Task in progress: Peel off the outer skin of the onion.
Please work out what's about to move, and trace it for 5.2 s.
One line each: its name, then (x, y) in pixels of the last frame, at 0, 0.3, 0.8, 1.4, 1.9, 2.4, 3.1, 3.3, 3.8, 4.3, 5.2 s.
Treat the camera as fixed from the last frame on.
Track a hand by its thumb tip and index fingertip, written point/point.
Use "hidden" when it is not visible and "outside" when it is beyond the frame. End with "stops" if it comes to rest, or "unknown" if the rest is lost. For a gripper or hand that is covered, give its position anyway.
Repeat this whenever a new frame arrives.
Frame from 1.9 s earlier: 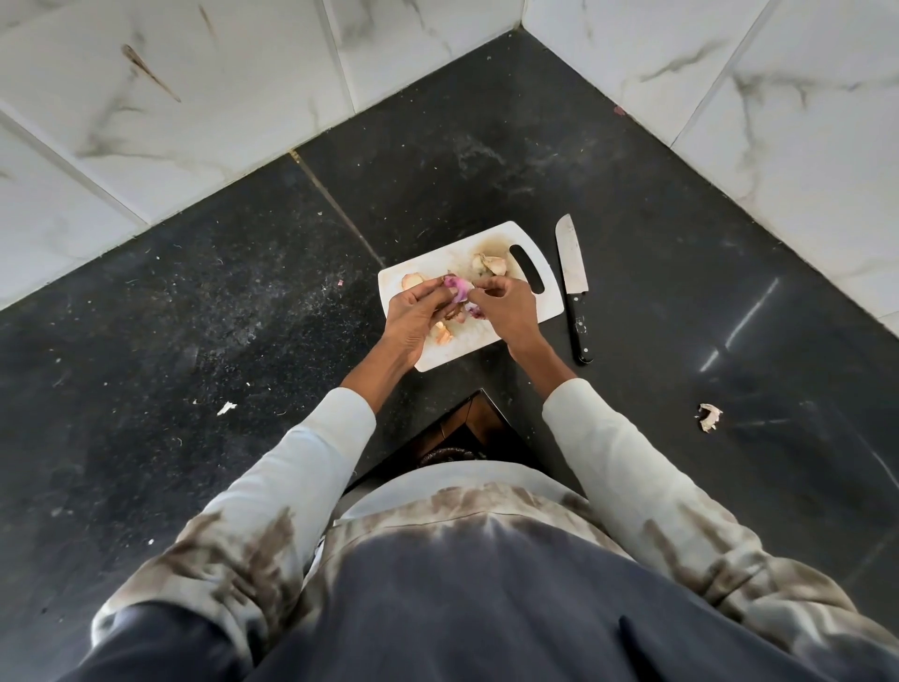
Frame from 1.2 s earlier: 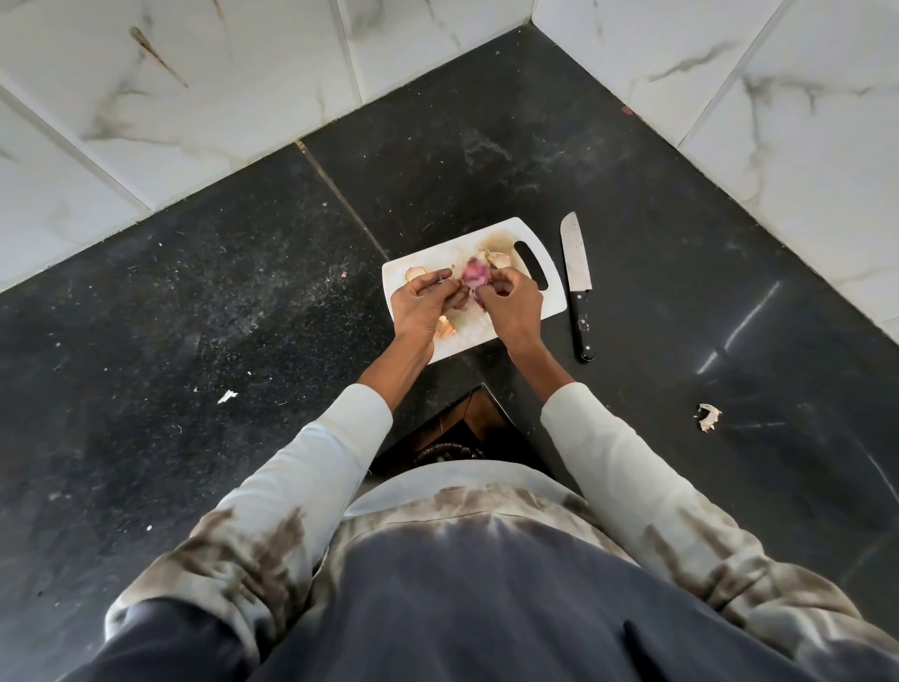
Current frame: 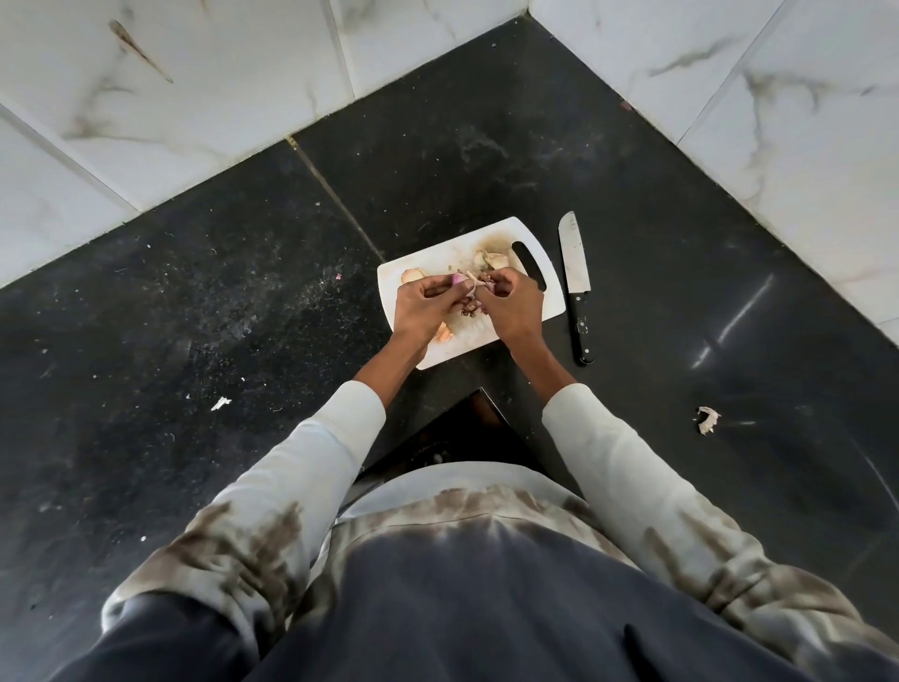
small red onion: (464, 283) (467, 285) (464, 288) (462, 280) (452, 290) (433, 274) (446, 267) (448, 268) (450, 273) (439, 270) (448, 270)
left hand: (469, 285)/(460, 281) (469, 285)/(467, 286) (460, 281)/(458, 288) (462, 280)/(451, 273) (454, 278)/(455, 295) (433, 265)/(439, 278) (447, 262)/(456, 272) (447, 261)/(456, 271) (448, 264)/(452, 276) (437, 264)/(445, 277) (445, 263)/(450, 275)
right hand: (475, 287)/(486, 280) (478, 287)/(489, 279) (475, 280)/(485, 275) (471, 279)/(487, 264) (484, 285)/(491, 273) (466, 274)/(483, 263) (459, 267)/(467, 260) (465, 264)/(471, 260) (463, 266)/(471, 263) (477, 266)/(479, 266) (458, 271)/(464, 264)

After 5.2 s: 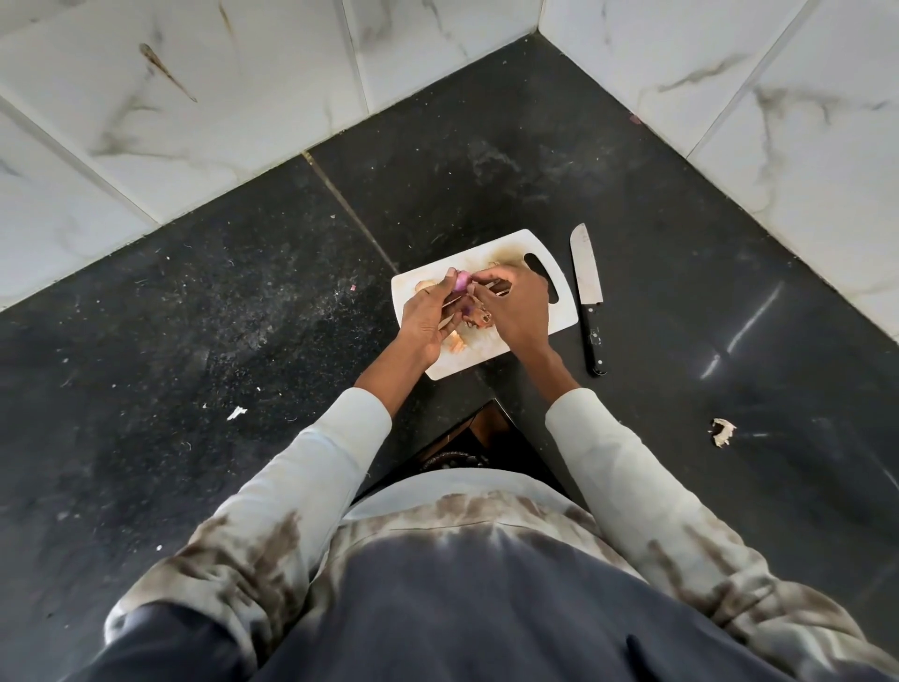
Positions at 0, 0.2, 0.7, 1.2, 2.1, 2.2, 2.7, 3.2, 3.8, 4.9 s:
left hand: (460, 275)/(464, 286) (460, 276)/(463, 286) (456, 273)/(465, 284) (462, 274)/(466, 281) (456, 271)/(465, 283) (456, 271)/(465, 283) (457, 274)/(464, 285) (458, 275)/(465, 284) (439, 269)/(459, 281) (460, 285)/(454, 274)
right hand: (473, 282)/(478, 276) (472, 282)/(479, 277) (467, 288)/(473, 285) (471, 278)/(477, 271) (467, 275)/(472, 268) (468, 274)/(472, 271) (467, 276)/(470, 268) (469, 275)/(475, 272) (477, 279)/(487, 282) (491, 286)/(490, 288)

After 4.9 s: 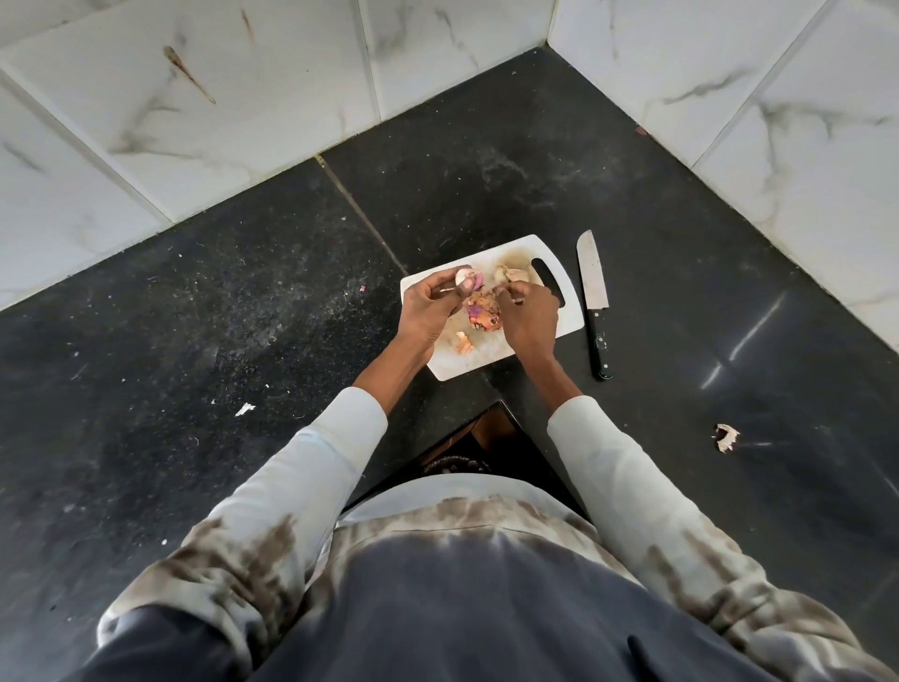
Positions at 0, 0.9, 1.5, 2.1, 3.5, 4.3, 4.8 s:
left hand: (469, 287)/(464, 277) (467, 291)/(457, 283) (438, 265)/(465, 283) (442, 267)/(465, 285) (460, 271)/(465, 282) (456, 277)/(474, 292) (454, 281)/(463, 295)
right hand: (500, 289)/(498, 291) (475, 288)/(481, 279) (506, 298)/(498, 287) (464, 287)/(475, 277) (486, 284)/(501, 268) (492, 261)/(492, 265) (489, 296)/(495, 256)

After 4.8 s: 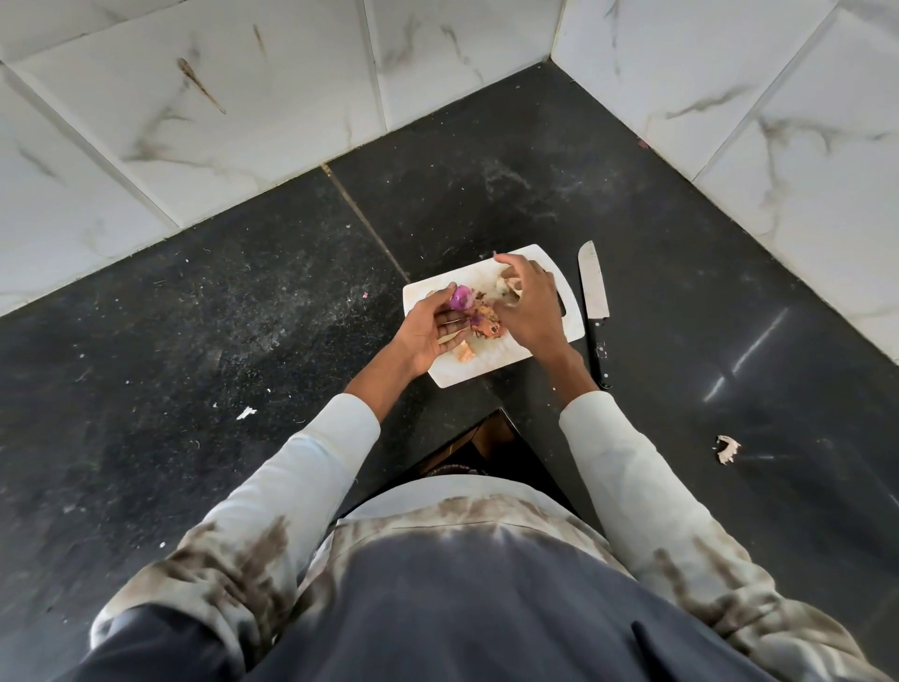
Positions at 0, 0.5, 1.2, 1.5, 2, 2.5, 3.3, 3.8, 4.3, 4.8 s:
small red onion: (461, 298) (467, 271) (452, 278) stops
pale peeled vegetable piece: hidden hidden (437, 301) (437, 301) (438, 309) (468, 290) (470, 270) (468, 274) (465, 277) (457, 285)
left hand: (455, 288)/(464, 303) (428, 270)/(446, 288) (447, 317)/(431, 290) (441, 312)/(432, 293) (446, 320)/(433, 297) (469, 287)/(462, 287) (470, 274)/(476, 288) (468, 273)/(478, 286) (460, 274)/(477, 290) (463, 292)/(461, 296)
right hand: (490, 303)/(496, 265) (459, 278)/(474, 261) (457, 287)/(465, 263) (476, 280)/(476, 266) (491, 298)/(492, 285) (502, 306)/(500, 289) (470, 284)/(489, 280) (481, 279)/(490, 276) (484, 279)/(489, 277) (488, 304)/(507, 289)

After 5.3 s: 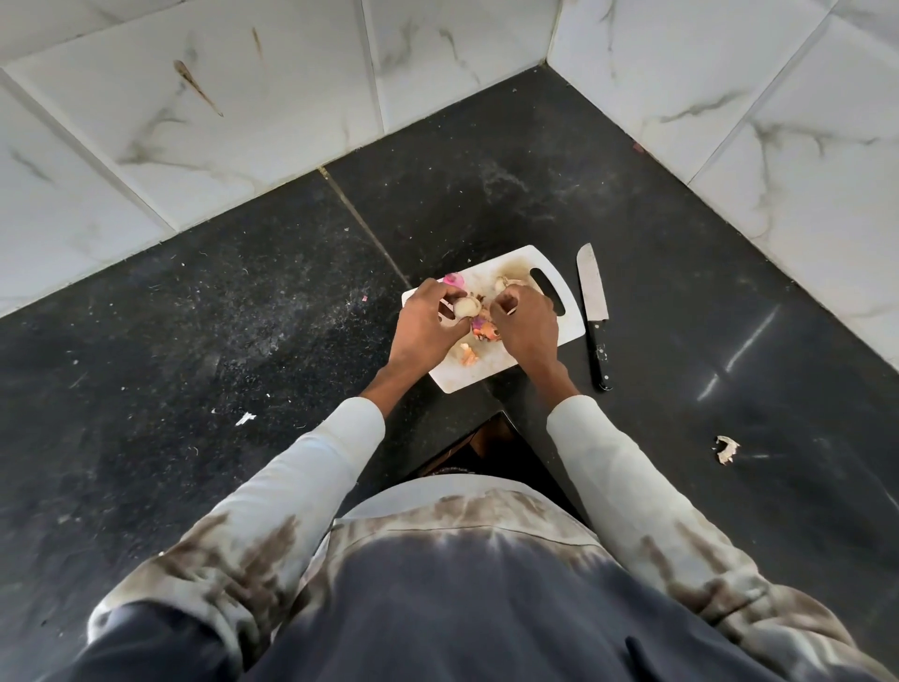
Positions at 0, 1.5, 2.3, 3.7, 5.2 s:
pale peeled vegetable piece: (466, 307) (450, 319) (446, 313) (460, 291) (450, 304)
left hand: (472, 322)/(460, 298) (458, 332)/(456, 306) (455, 327)/(446, 291) (446, 289)/(449, 281) (456, 321)/(448, 293)
right hand: (488, 306)/(494, 302) (460, 317)/(463, 313) (464, 315)/(467, 312) (468, 295)/(471, 282) (467, 294)/(468, 291)

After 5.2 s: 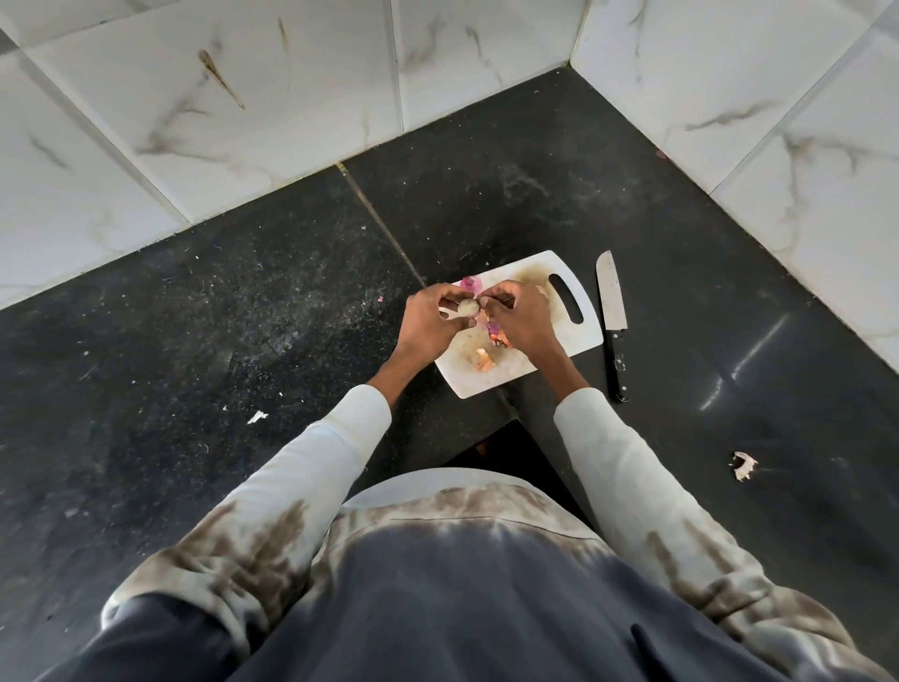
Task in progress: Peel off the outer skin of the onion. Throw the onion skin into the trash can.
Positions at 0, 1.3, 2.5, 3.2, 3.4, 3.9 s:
pale peeled vegetable piece: (468, 308) (460, 314) (449, 305) stops
left hand: (474, 325)/(467, 297) (470, 331)/(458, 310) (450, 319)/(452, 287) (471, 328)/(465, 322) (467, 328)/(478, 320) (456, 323)/(477, 321)
right hand: (486, 299)/(487, 296) (472, 296)/(479, 294) (566, 334)/(562, 305) (485, 349)/(525, 307) (477, 361)/(512, 302) (484, 340)/(496, 318)

